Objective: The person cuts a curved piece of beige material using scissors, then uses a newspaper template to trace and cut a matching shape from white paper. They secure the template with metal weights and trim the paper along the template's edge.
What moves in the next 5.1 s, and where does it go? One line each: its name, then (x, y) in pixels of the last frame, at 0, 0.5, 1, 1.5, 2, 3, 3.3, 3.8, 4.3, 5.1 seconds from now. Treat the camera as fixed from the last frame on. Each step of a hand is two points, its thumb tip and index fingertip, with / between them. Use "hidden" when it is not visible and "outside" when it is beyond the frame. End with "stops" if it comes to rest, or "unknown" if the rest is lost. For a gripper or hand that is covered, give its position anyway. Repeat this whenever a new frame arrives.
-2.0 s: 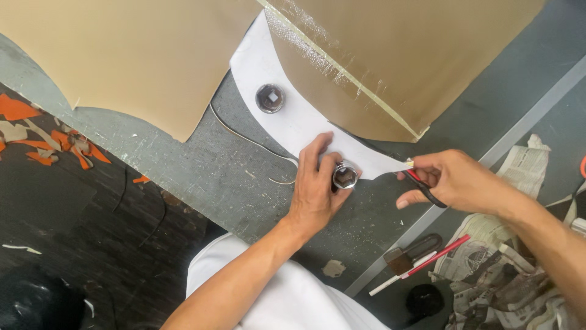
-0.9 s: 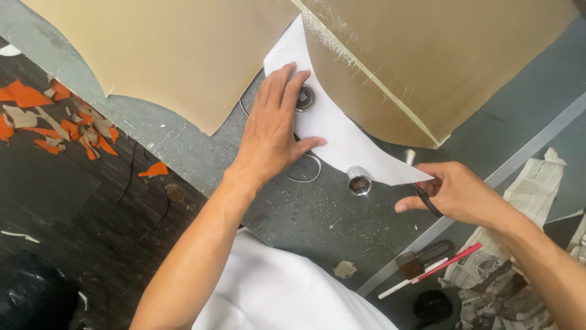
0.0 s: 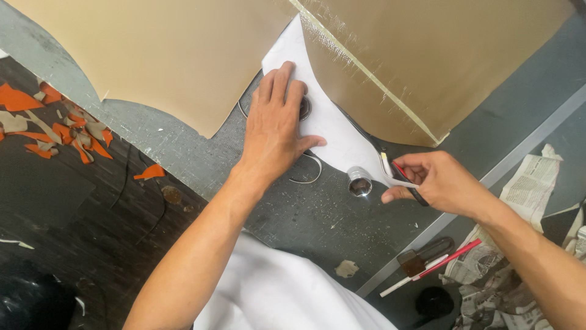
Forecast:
scissors with red and black handles: (401, 173) (365, 149) (344, 137) (340, 134) (335, 128) (319, 102) (316, 96) (314, 90) (327, 84) (360, 183)
curved white and beige template piece: (330, 128) (322, 126) (314, 119) (309, 111) (306, 94) (299, 77) (297, 72) (299, 75) (309, 77) (328, 100)
left hand: (321, 145)/(305, 87) (317, 145)/(300, 76) (315, 142)/(296, 67) (324, 132)/(298, 64) (319, 111)/(302, 55) (304, 82)/(303, 46) (302, 83)/(302, 48) (300, 82)/(302, 53) (306, 84)/(310, 51) (310, 114)/(328, 80)
right hand: (384, 199)/(391, 179) (366, 192)/(370, 170) (345, 186)/(354, 172) (338, 187)/(348, 173) (329, 185)/(342, 174) (307, 164)/(322, 157) (302, 159)/(318, 152) (297, 150)/(313, 143) (299, 146)/(318, 139) (327, 190)/(365, 176)

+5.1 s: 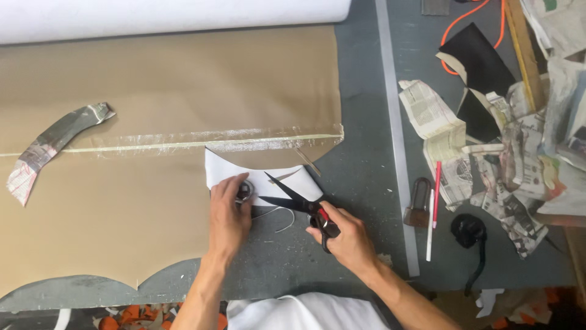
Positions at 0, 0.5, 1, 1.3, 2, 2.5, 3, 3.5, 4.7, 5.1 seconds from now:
scissors with red and black handles: (305, 205) (359, 128) (365, 129) (355, 140) (367, 163) stops
metal socket weight: (243, 191) (236, 137) stops
curved white and beige template piece: (252, 181) (233, 193) (255, 232) (254, 237) (98, 214) stops
curved beige piece with white backing: (300, 186) (300, 186) (300, 186) (300, 186) (298, 211) (318, 247) (299, 264) (298, 245) (294, 242) (296, 241)
thin trimmed strip of material: (277, 210) (277, 210) (277, 210) (277, 210) (277, 210) (156, 287) hidden hidden hidden hidden
left hand: (253, 197)/(244, 172) (281, 174)/(251, 149) (297, 265)/(298, 238) (279, 273)/(284, 251) (223, 239)/(180, 225) (203, 312)/(184, 295) (294, 282)/(293, 265) (287, 252)/(273, 237) (278, 231)/(270, 218) (281, 236)/(276, 222)
right hand: (310, 231)/(322, 200) (340, 152)/(352, 135) (358, 155)/(373, 132) (364, 161)/(378, 129) (340, 212)/(344, 188) (358, 264)/(355, 234) (325, 277)/(320, 236) (305, 287)/(297, 253) (301, 282)/(294, 248) (301, 281)/(294, 247)

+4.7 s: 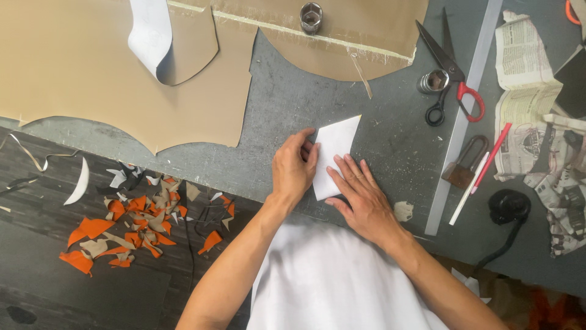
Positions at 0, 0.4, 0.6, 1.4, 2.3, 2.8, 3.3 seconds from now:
scissors with red and black handles: (453, 72) (453, 72) (453, 72) (451, 51) (339, 223) (324, 228) (323, 230)
curved beige piece with white backing: (333, 154) (335, 152) (335, 140) (336, 144) (318, 139) (310, 141) (310, 139)
left hand: (318, 146)/(313, 131) (319, 150)/(318, 133) (328, 168)/(335, 148) (338, 167)/(340, 145) (333, 176)/(321, 141) (328, 178)/(314, 141) (328, 177)/(314, 141)
right hand: (327, 204)/(329, 167) (327, 203)/(330, 167) (325, 200)/(329, 165) (430, 99)/(447, 68) (317, 250)/(329, 244) (301, 249)/(312, 247) (300, 252)/(311, 247)

